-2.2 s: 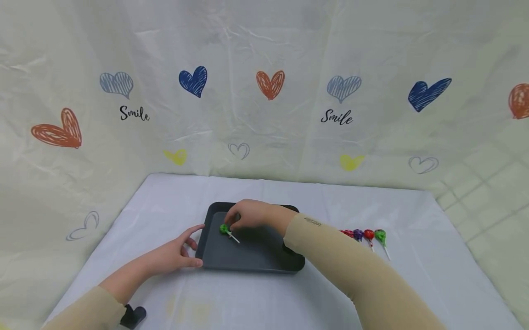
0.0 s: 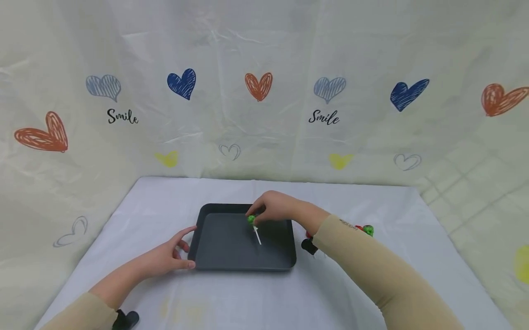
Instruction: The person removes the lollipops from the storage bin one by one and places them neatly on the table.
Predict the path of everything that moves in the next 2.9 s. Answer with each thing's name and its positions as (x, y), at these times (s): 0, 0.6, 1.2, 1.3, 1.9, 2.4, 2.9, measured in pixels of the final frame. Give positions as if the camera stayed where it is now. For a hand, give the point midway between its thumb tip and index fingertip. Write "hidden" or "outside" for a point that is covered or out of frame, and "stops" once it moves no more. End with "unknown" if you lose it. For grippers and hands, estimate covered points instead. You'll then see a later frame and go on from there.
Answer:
green lollipop: (253, 223) (293, 218) (353, 225) (361, 225) (385, 229) (379, 231) (379, 231)
right hand: (257, 222) (298, 217) (358, 223) (366, 224) (389, 228) (384, 230) (383, 228)

